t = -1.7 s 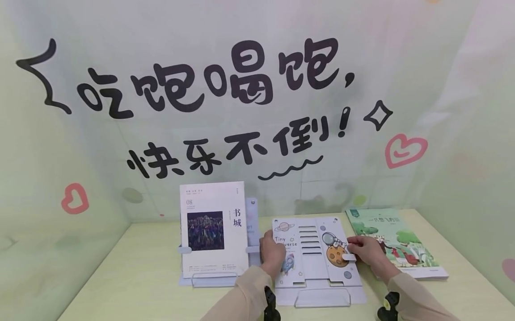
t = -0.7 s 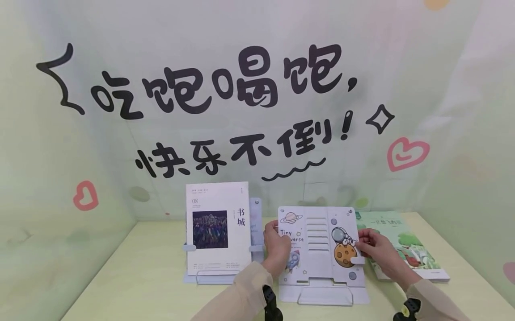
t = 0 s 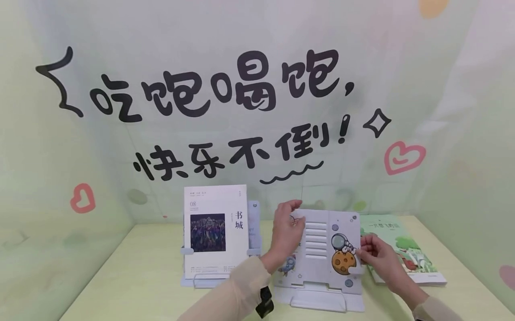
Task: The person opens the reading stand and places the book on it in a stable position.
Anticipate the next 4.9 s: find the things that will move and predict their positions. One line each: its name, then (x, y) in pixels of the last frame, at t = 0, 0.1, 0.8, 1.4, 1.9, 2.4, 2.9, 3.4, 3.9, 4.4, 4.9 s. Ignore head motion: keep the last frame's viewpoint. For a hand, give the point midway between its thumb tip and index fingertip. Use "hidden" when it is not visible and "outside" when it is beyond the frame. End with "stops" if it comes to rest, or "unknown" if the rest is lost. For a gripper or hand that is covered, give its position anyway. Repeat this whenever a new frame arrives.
white astronaut-print reading stand: (316, 251) (318, 251) (317, 257) (316, 260) (310, 269) (305, 272) (305, 270) (304, 263) stops
left hand: (295, 209) (305, 210) (333, 219) (335, 230) (330, 242) (325, 248) (323, 246) (317, 238) (311, 236) stops
right hand: (350, 248) (351, 250) (352, 259) (360, 247) (350, 247) (348, 253) (353, 251) (359, 254) (348, 256) (332, 275) (321, 283)

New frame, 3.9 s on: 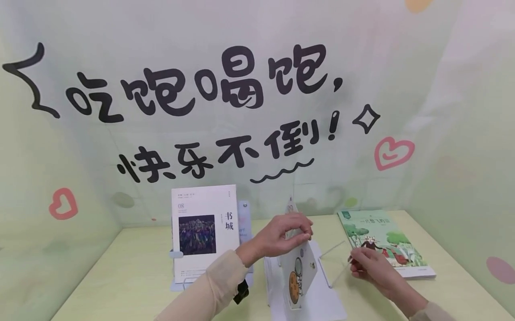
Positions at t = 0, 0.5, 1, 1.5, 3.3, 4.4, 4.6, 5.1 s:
left hand: (301, 237) (302, 237) (302, 237) (309, 238) (324, 247) stops
right hand: (340, 255) (323, 275) (313, 283) stops

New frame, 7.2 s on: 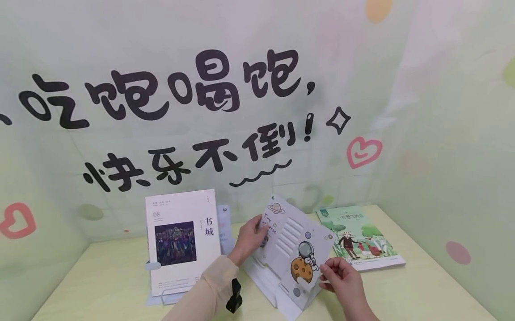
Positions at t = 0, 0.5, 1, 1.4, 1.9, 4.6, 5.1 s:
white astronaut-print reading stand: (287, 244) (288, 239) (286, 241) (284, 240) (283, 239) (275, 261) (275, 261)
green illustrated book: (358, 235) (358, 235) (358, 235) (358, 235) (358, 235) (354, 224) (297, 201)
left hand: (258, 220) (250, 227) (246, 234) (245, 238) (245, 240) (319, 252) (262, 221)
right hand: (315, 266) (322, 243) (319, 232) (316, 226) (314, 224) unknown

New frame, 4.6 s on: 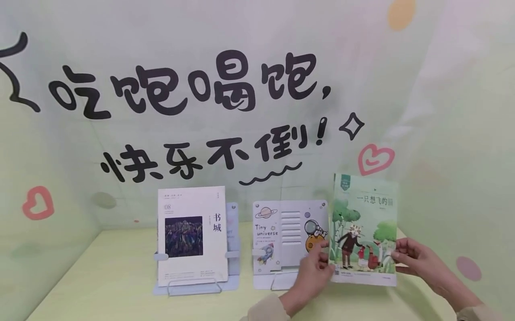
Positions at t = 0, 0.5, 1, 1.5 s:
green illustrated book: (364, 230) (306, 203) (294, 210) (294, 225)
left hand: (326, 256) (270, 221) (259, 226) (259, 239)

